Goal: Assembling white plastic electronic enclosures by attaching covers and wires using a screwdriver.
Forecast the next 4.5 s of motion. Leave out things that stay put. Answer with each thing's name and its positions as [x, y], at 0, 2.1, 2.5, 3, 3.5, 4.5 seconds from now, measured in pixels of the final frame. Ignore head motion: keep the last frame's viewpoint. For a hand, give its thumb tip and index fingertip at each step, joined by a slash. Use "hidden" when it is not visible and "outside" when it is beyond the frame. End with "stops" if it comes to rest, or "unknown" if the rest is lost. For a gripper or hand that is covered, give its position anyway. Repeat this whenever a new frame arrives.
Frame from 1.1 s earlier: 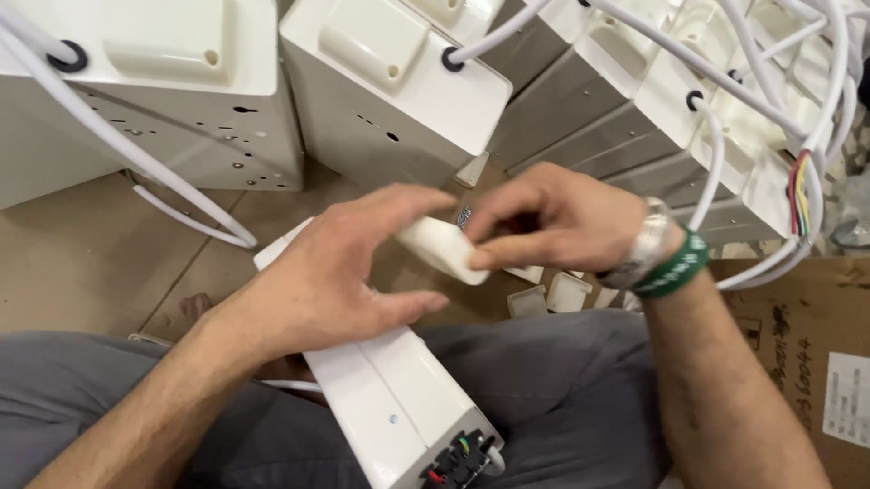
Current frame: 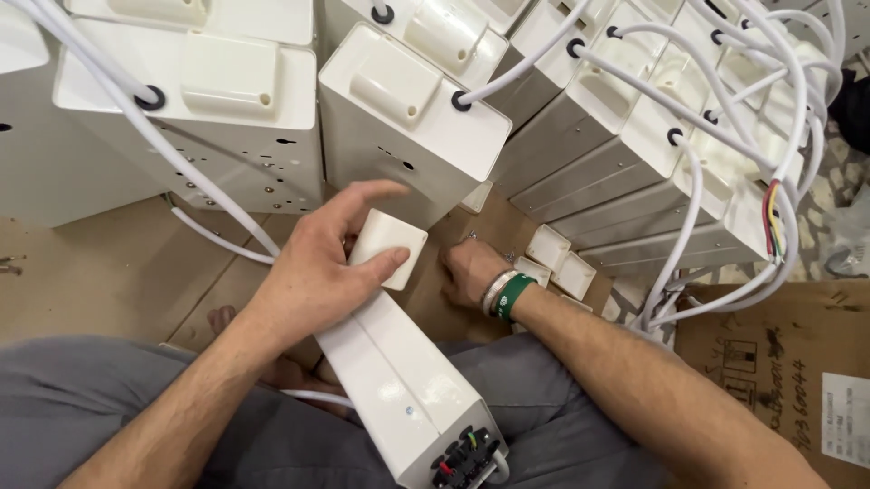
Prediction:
white enclosure with terminal block and cable: [394, 369] [352, 438] stops
small white plastic cover: [389, 249] [379, 291] [394, 309] [400, 304] [399, 297] [599, 443]
red-handled screwdriver: hidden hidden [557, 389] [553, 389] [556, 396] [767, 379]
left hand: [403, 253]/[401, 195] [360, 279]/[389, 269] [353, 283]/[396, 282] [360, 283]/[398, 282] [371, 284]/[401, 277] outside/[584, 434]
right hand: [447, 284]/[454, 271] [657, 478]/[648, 458] [614, 474]/[610, 421] [615, 475]/[609, 429] [614, 475]/[611, 429] [630, 465]/[660, 435]

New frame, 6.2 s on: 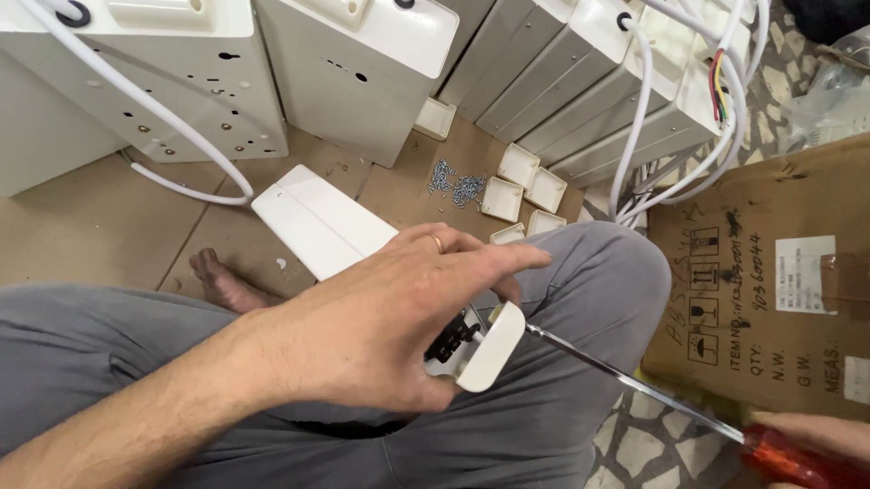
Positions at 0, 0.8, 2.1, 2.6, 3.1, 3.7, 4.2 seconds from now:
small white plastic cover: [491, 348] [461, 335] [468, 318] [462, 306] [455, 294] [469, 287] [458, 301]
red-handled screwdriver: [693, 412] [658, 399] [673, 377] [675, 366] [684, 314] [690, 314] [671, 324]
small metal screw: [526, 326] [498, 309] hidden hidden hidden hidden hidden
left hand: [447, 387]/[545, 252] [433, 367]/[510, 242] [445, 378]/[481, 282] [441, 358]/[463, 278] [440, 339]/[447, 256] [453, 328]/[454, 253] [446, 338]/[453, 260]
right hand: [824, 399]/[807, 411] [735, 463]/[718, 400] [716, 439]/[734, 386] [742, 416]/[762, 366] [755, 373]/[757, 307] [752, 360]/[741, 306] [721, 355]/[734, 353]

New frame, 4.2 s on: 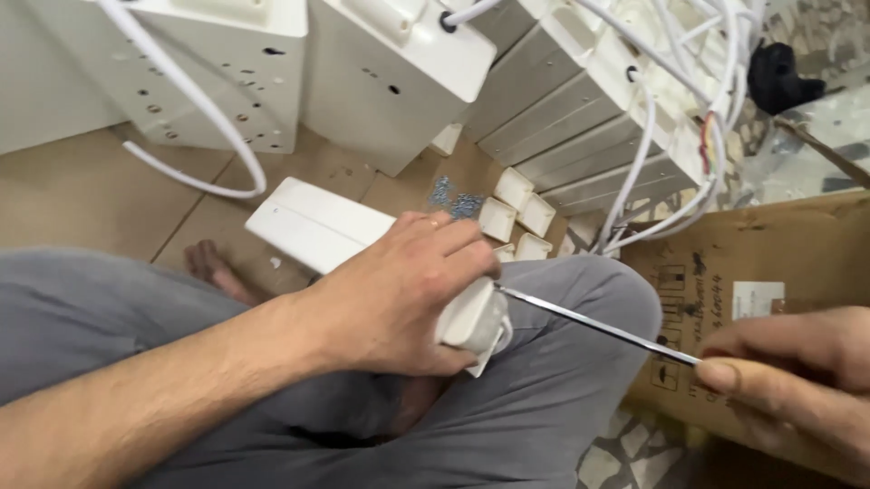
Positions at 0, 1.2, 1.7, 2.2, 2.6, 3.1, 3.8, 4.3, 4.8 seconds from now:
white enclosure with terminal block and cable: [367, 258] [406, 293] [406, 293] [406, 293] [406, 293] [406, 293] [396, 263] [418, 294] [422, 297]
small white plastic cover: [470, 316] [470, 310] [470, 310] [470, 310] [470, 310] [470, 310] [493, 319] [500, 303] [511, 298]
red-handled screwdriver: [659, 349] [650, 255] [664, 239] [652, 241] [589, 303] [581, 314] [688, 333] [668, 413] [678, 402]
small metal screw: hidden hidden hidden hidden [544, 164] [530, 183] [586, 207] [511, 328] [509, 331]
left hand: [468, 352]/[483, 279] [451, 188]/[456, 187] [463, 191]/[459, 194] [567, 168]/[568, 164] [527, 145]/[539, 154] [517, 169]/[522, 170] [473, 355]/[555, 226] [489, 337]/[558, 223] [499, 331]/[566, 226]
right hand: [705, 380]/[714, 378] [625, 297]/[622, 290] [634, 285]/[628, 277] [631, 288]/[633, 262] [614, 351]/[616, 309] [602, 369]/[606, 331] [742, 408]/[739, 380] [735, 458]/[726, 417] [731, 448]/[732, 401]

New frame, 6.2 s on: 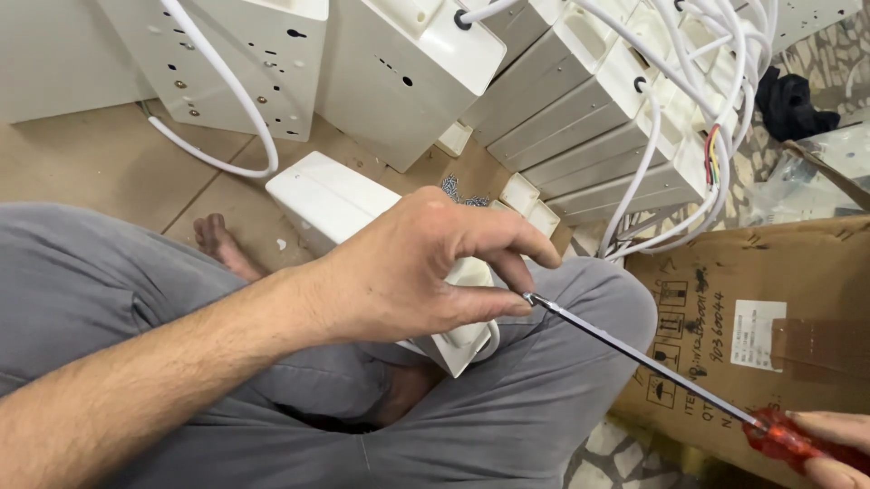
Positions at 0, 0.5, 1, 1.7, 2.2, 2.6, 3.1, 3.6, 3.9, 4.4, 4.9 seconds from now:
small metal screw: [527, 297] [515, 274] [512, 279] [508, 285] [512, 285] [512, 286] [510, 290] [513, 294] [510, 292] [505, 289] hidden
left hand: [521, 316]/[552, 263] [501, 283]/[548, 218] [498, 259]/[560, 211] [496, 279]/[559, 213] [500, 286]/[554, 206] [500, 288]/[560, 211] [503, 293]/[583, 233] [502, 283]/[571, 233] [480, 269]/[575, 226] [472, 265]/[558, 227] [482, 262]/[557, 229]

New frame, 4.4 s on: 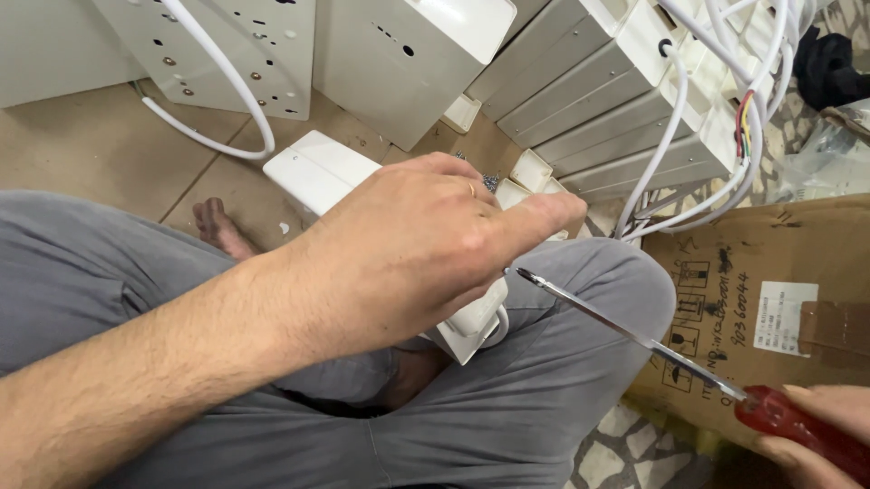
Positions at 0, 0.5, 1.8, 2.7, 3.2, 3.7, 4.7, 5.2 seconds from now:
white enclosure with terminal block and cable: [360, 211] [360, 211] [402, 250] [405, 244] [395, 248] [386, 243] [359, 227] [348, 230]
small white plastic cover: [474, 311] [474, 311] [496, 256] [501, 249] [496, 250] [486, 267] [481, 295] [481, 303]
red-handled screwdriver: [693, 369] [694, 371] hidden [705, 377] [691, 365] [694, 372] [676, 399] [680, 388]
small metal screw: [507, 270] hidden hidden [518, 290] [514, 295] [517, 296] [514, 302] hidden
left hand: [471, 244]/[567, 201] [482, 241]/[565, 204] [475, 286]/[553, 194] [480, 277]/[556, 181] [477, 278]/[556, 184] [542, 246]/[545, 198] [537, 233]/[512, 225] [529, 241]/[517, 196]

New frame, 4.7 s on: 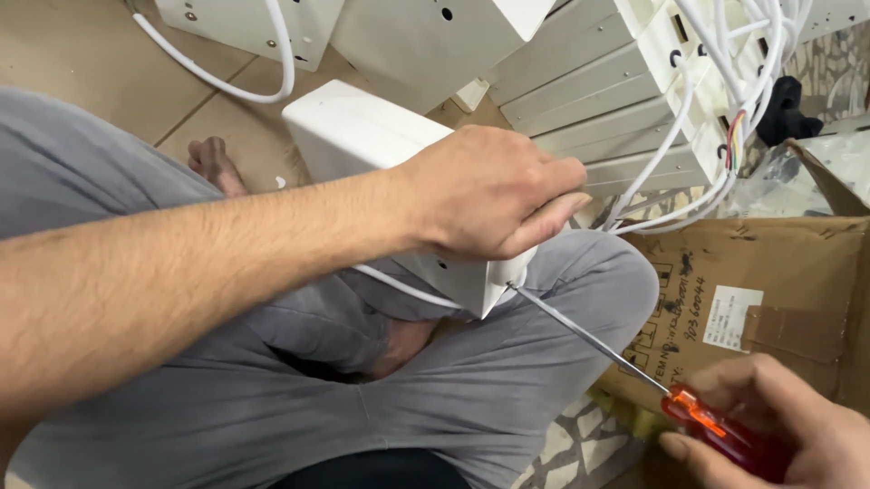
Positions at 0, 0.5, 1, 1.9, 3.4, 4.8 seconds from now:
small white plastic cover: [514, 264] [518, 271] [517, 261] [511, 240] [515, 242] [508, 247]
red-handled screwdriver: [650, 382] [658, 371] [657, 370] [649, 374] [636, 382] [632, 389]
left hand: [572, 211]/[543, 202] [567, 216]/[555, 174] [560, 204]/[526, 198] [535, 147]/[537, 139] [535, 149]/[536, 130] [533, 154]/[535, 129]
right hand: [693, 430]/[700, 401] [701, 428]/[711, 386] [690, 425]/[698, 391] [687, 414]/[701, 378] [683, 416]/[681, 386] [684, 430]/[690, 400]

